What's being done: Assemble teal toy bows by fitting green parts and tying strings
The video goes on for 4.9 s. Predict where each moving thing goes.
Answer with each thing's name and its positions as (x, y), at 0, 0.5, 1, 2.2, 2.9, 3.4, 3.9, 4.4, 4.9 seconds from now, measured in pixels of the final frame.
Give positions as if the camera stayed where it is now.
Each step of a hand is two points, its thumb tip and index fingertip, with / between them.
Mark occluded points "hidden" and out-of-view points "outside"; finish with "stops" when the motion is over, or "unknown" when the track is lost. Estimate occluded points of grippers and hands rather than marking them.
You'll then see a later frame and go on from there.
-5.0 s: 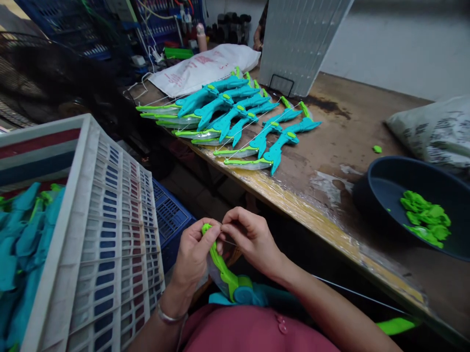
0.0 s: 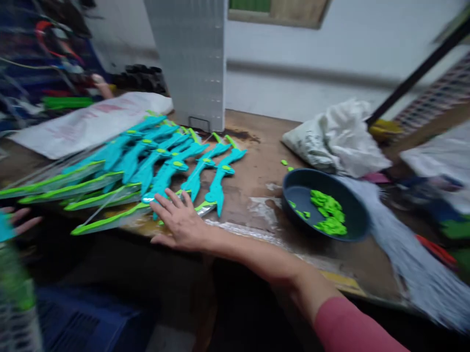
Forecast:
teal toy bow with green limbs: (166, 176) (185, 174) stops
teal toy bow with green limbs: hidden hidden (21, 186) (209, 316) (236, 339) (237, 348) (240, 346) (189, 348) (195, 342)
small green plastic cap: hidden hidden hidden (251, 327) (250, 341) (252, 351) outside outside hidden
right hand: (156, 236)/(155, 204) (293, 202)/(290, 201) (291, 205)/(288, 207) (255, 344)/(261, 316) (259, 351)/outside outside/(257, 337) outside/(251, 331) (326, 222)/(319, 222) (312, 211)/(316, 207)

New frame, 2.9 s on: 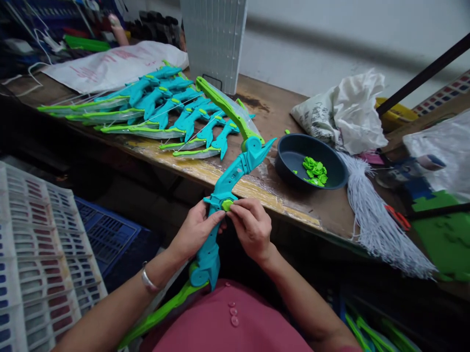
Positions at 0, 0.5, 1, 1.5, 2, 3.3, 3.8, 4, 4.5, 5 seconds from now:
teal toy bow with green limbs: (219, 203) (219, 206) (221, 216) (190, 191) (193, 195) (212, 270) (210, 270) (212, 270) (220, 274) (221, 279)
small green plastic cap: (228, 205) (227, 209) (228, 221) (179, 190) hidden hidden hidden hidden hidden hidden
small green plastic cap: hidden hidden hidden hidden (307, 162) (223, 264) (216, 267) (217, 268) (225, 275) (225, 284)
left hand: (228, 211)/(225, 206) (226, 210)/(221, 214) (226, 220)/(222, 219) (192, 185)/(203, 181) (196, 203)/(209, 184) (217, 280)/(220, 285) (216, 280)/(214, 294) (217, 282)/(212, 297) (229, 290)/(212, 290) (228, 296)/(212, 295)
right hand: (232, 212)/(228, 209) (226, 216)/(232, 199) (225, 224)/(229, 212) (305, 169)/(300, 170) (299, 170)/(304, 167) (230, 259)/(216, 269) (216, 260)/(217, 264) (217, 261)/(216, 264) (221, 279)/(216, 260) (221, 286)/(223, 274)

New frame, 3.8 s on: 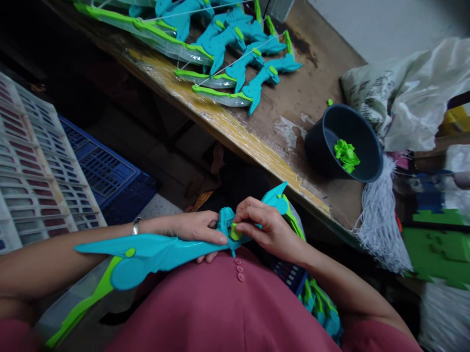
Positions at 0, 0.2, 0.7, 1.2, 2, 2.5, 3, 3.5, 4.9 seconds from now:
teal toy bow with green limbs: (225, 233) (227, 233) (230, 236) (229, 240) (218, 226) (220, 226) (214, 230) stops
small green plastic cap: (235, 232) (234, 233) (236, 238) (233, 245) (219, 231) (217, 231) (215, 230) (214, 232) hidden
left hand: (230, 242)/(224, 253) (231, 244)/(221, 255) (237, 252)/(218, 247) (233, 255)/(218, 251) (224, 242)/(212, 241) (225, 241)/(215, 239) (220, 238)/(211, 239) (219, 239)/(211, 237) (271, 227)/(264, 231)
right hand: (236, 226)/(235, 229) (235, 226)/(233, 229) (232, 241)/(228, 223) (229, 246)/(231, 236) (216, 234)/(221, 222) (220, 231)/(222, 225) (211, 227)/(217, 228) (215, 223)/(219, 224) (285, 252)/(285, 245)

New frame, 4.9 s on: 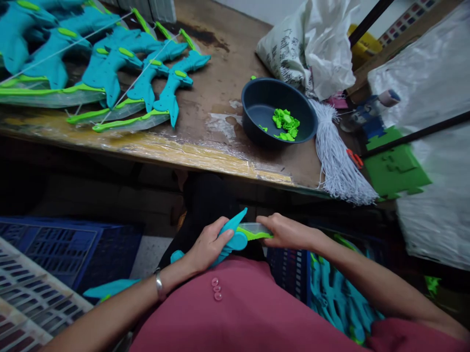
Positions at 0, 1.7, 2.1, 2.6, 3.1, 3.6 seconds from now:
teal toy bow with green limbs: (178, 259) (177, 239) (191, 241) (167, 263) (170, 259) (175, 262)
small green plastic cap: hidden (182, 247) (188, 250) (165, 274) (171, 270) (181, 275)
white bow string: hidden hidden (229, 193) (218, 219) (256, 199) (256, 200)
left hand: (234, 229)/(234, 233) (183, 246)/(181, 231) (187, 244)/(198, 230) (169, 266)/(174, 251) (175, 261)/(175, 254) (186, 260)/(181, 259)

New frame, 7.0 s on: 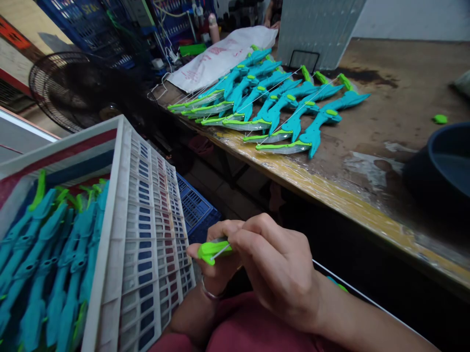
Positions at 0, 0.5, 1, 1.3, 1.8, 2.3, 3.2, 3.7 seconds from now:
teal toy bow with green limbs: (264, 284) (275, 280) (298, 296) (313, 303) (307, 302) stops
white bow string: (345, 284) (344, 285) (379, 267) (397, 286) (370, 274) (369, 273) (374, 275) (369, 275)
right hand: (235, 250)/(229, 251) (225, 253)/(208, 240) (243, 221)/(239, 225) (263, 201)/(258, 207) (249, 224)/(251, 229) (252, 221)/(253, 229) (257, 224)/(254, 231) (252, 230)/(249, 234)

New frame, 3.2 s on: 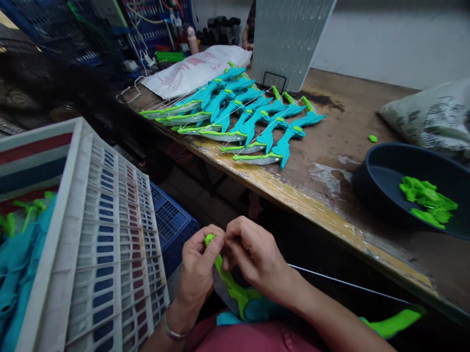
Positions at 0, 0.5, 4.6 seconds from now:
left hand: (223, 234)/(225, 244) (223, 232)/(226, 247) (275, 186)/(253, 137)
right hand: (231, 239)/(228, 247) (226, 245)/(224, 250) (410, 172)/(411, 176)

